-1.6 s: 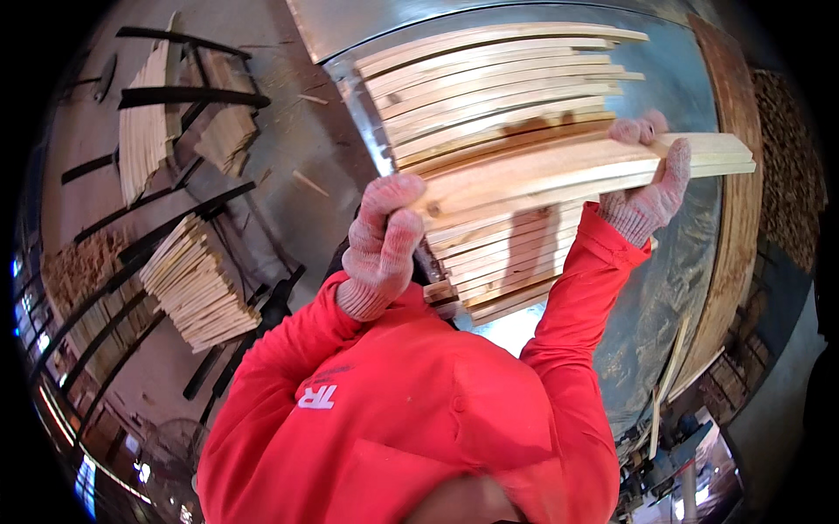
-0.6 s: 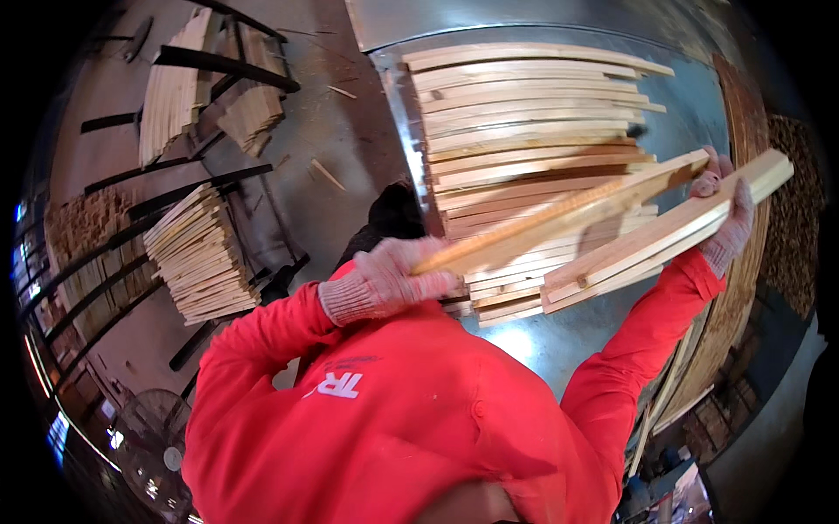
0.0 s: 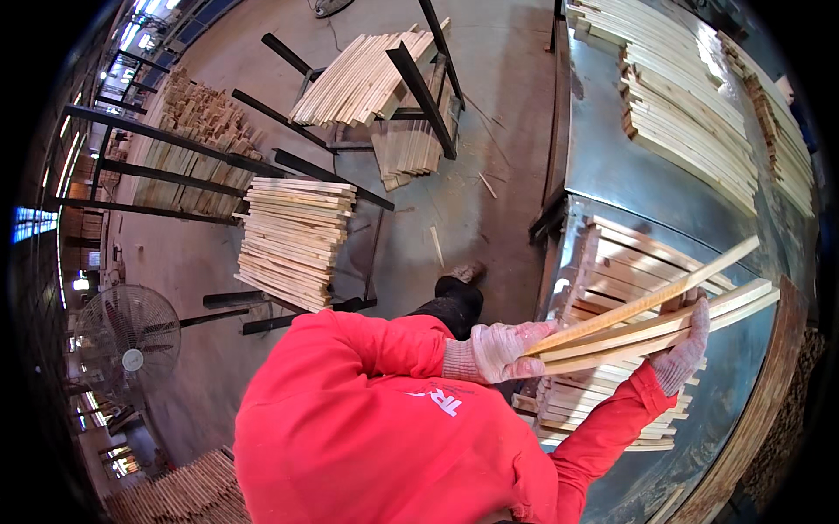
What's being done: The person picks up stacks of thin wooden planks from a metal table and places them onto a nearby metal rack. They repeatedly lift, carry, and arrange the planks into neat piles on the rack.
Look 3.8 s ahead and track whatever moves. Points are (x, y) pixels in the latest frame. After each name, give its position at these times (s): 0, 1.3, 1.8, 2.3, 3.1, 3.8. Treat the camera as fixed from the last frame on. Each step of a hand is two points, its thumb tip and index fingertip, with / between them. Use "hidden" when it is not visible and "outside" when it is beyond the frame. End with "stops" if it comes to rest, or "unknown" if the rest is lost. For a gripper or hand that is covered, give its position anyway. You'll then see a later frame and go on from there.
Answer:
small bundle of wooden planks: (662, 330) (473, 53) (479, 58) (454, 47) (473, 46) outside
yellowish wooden plank: (649, 299) (435, 78) (438, 79) (415, 83) stops
left hand: (542, 367)/(552, 326) (411, 81)/(399, 78) (412, 74)/(403, 74) (358, 61)/(350, 62) (337, 89)/(332, 94) (377, 39)/(362, 40)
right hand: (704, 308)/(699, 290) (476, 38)/(480, 44) (482, 42)/(488, 49) (457, 32)/(465, 39) (467, 42)/(478, 47) outside

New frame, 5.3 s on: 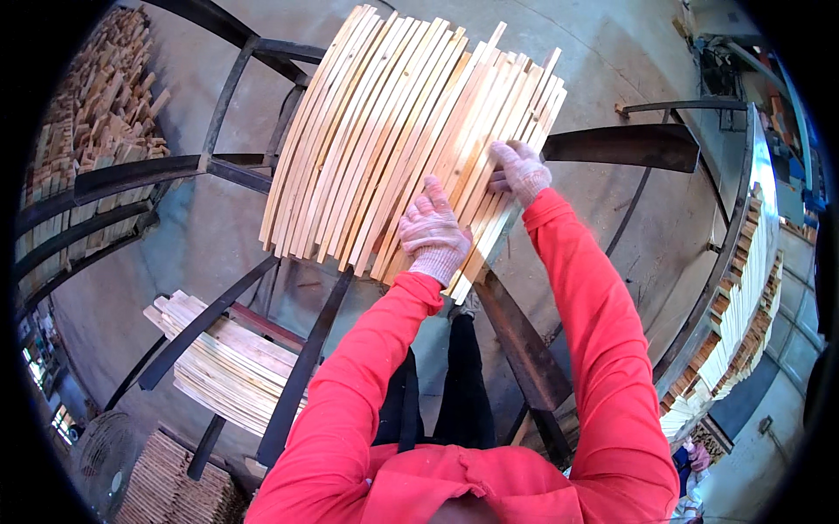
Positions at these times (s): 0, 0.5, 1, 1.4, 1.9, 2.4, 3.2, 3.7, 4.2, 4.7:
few pale wooden planks: (443, 164) (254, 61) (309, 78) hidden hidden hidden hidden hidden hidden hidden
left hand: (468, 229)/(425, 177) (259, 129)/(212, 100) (328, 101)/(300, 87) (679, 275)/(677, 217) (612, 498)/(622, 479) (611, 491)/(629, 474) outside outside outside outside
right hand: (493, 142)/(500, 146) (576, 219)/(572, 208) (579, 351)/(590, 335) (590, 518)/(596, 516) outside outside outside outside outside outside

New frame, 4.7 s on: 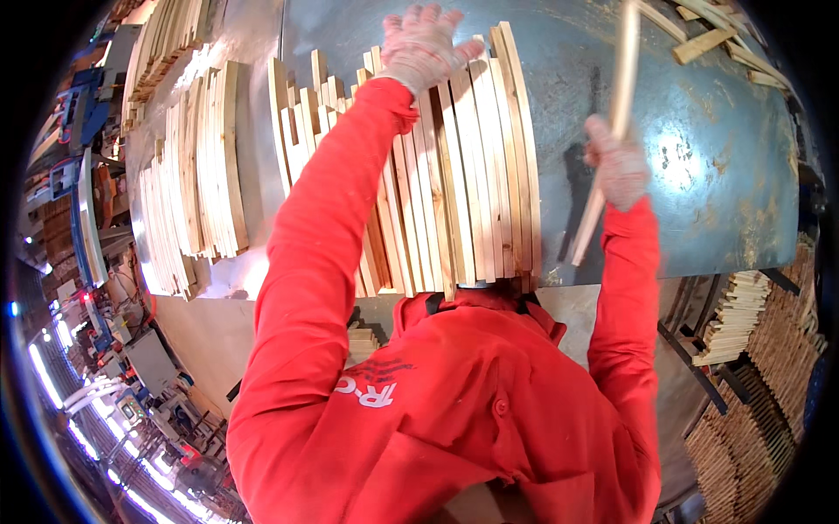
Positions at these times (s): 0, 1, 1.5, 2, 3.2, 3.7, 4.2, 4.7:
pair of wooden planks: hidden (367, 295) (498, 270) (338, 312) (321, 370) (301, 435) (279, 462) (333, 448)
pale wooden plank: hidden hidden hidden hidden (351, 316) (299, 434) (278, 461) (332, 445)
left hand: (475, 45)/(449, 17) (228, 158)/(193, 141) (383, 374)/(377, 349) (391, 367)/(375, 346) (392, 420)/(358, 395) (352, 452)/(334, 431) (296, 464)/(292, 468) (337, 449)/(340, 451)
right hand: (587, 124)/(593, 108) (331, 295)/(334, 242) (479, 269)/(486, 217) (384, 202)/(378, 169) (232, 265)/(222, 233) (239, 425)/(240, 410) (240, 474)/(229, 464) (254, 411)/(249, 398)

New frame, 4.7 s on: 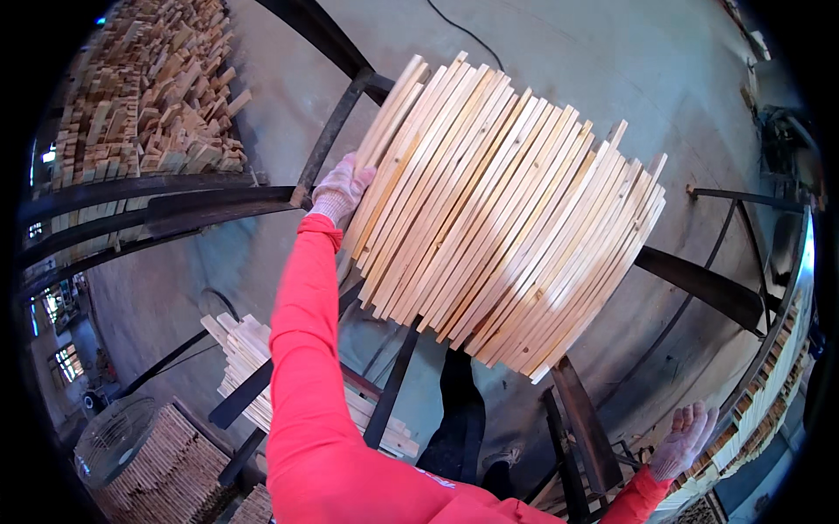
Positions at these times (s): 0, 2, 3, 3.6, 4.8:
left hand: (370, 175)/(352, 156) outside outside outside outside
right hand: (707, 419)/(713, 404) outside outside outside outside

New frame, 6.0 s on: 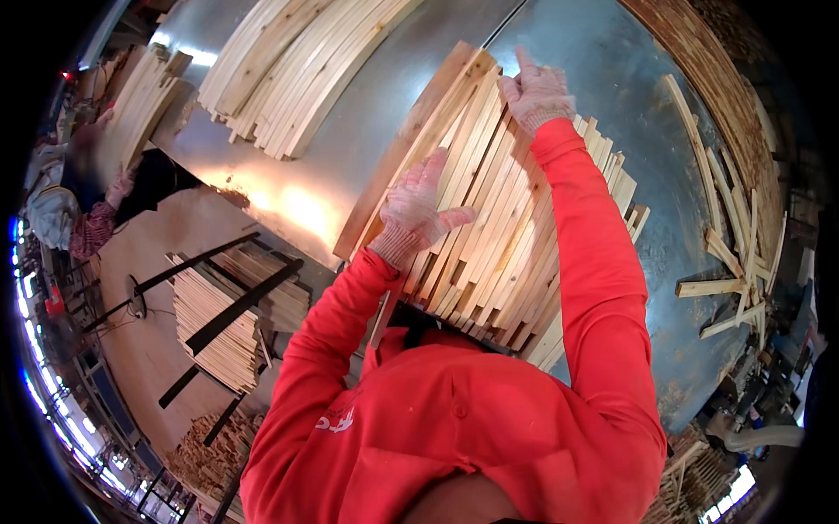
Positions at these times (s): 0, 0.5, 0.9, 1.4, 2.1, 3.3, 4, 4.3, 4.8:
wide layer of wooden planks: (505, 216) (516, 216) (524, 218) (498, 296) hidden (537, 216) (538, 212) (536, 206) (533, 205)
orange-brown wooden plank: hidden (457, 239) (482, 222) (378, 235) (195, 387) hidden hidden hidden hidden
left hand: (471, 216)/(438, 153) (466, 206)/(441, 150) (461, 193)/(438, 147) (365, 306)/(380, 244) (209, 394)/(210, 397) (239, 291)/(226, 246) (504, 205)/(448, 177) (504, 198)/(449, 158) (497, 193)/(455, 145)
right hand: (505, 77)/(526, 54) (475, 151)/(534, 126) (540, 140)/(559, 113) (366, 381)/(360, 372) (240, 333)/(219, 322) (564, 299)/(600, 294) (598, 261)/(618, 256) (597, 256)/(611, 243) (592, 266)/(616, 236)

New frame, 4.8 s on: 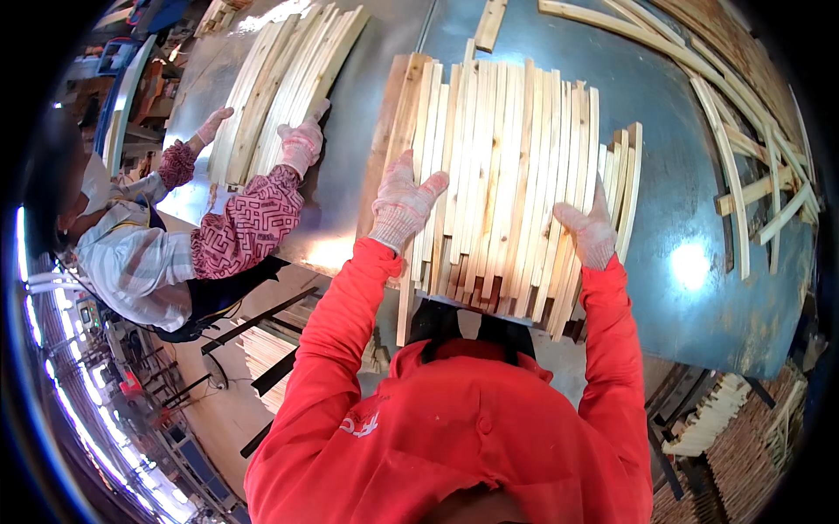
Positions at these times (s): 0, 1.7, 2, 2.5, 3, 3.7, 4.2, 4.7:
wide layer of wooden planks: (501, 177) (241, 182) (257, 188) stops
knotty wooden plank: hidden hidden (245, 190) (221, 223) (251, 249) (158, 234) (211, 421) (256, 418)
light wooden plank: hidden hidden hidden (213, 199) (207, 199) (138, 353) (198, 413) (244, 426)
left hand: (445, 176)/(403, 154) (196, 240)/(185, 246) (240, 245)/(232, 248) (229, 282)/(229, 273) (214, 230)/(229, 242) (142, 369)/(135, 357) (173, 407)/(168, 405) (260, 425)/(257, 424)
right hand: (562, 206)/(586, 171) (231, 121)/(237, 103) (234, 126)/(240, 99) (198, 153)/(199, 134) (220, 211)/(230, 207) (147, 237)/(149, 212) (191, 419)/(198, 405) (230, 406)/(240, 405)

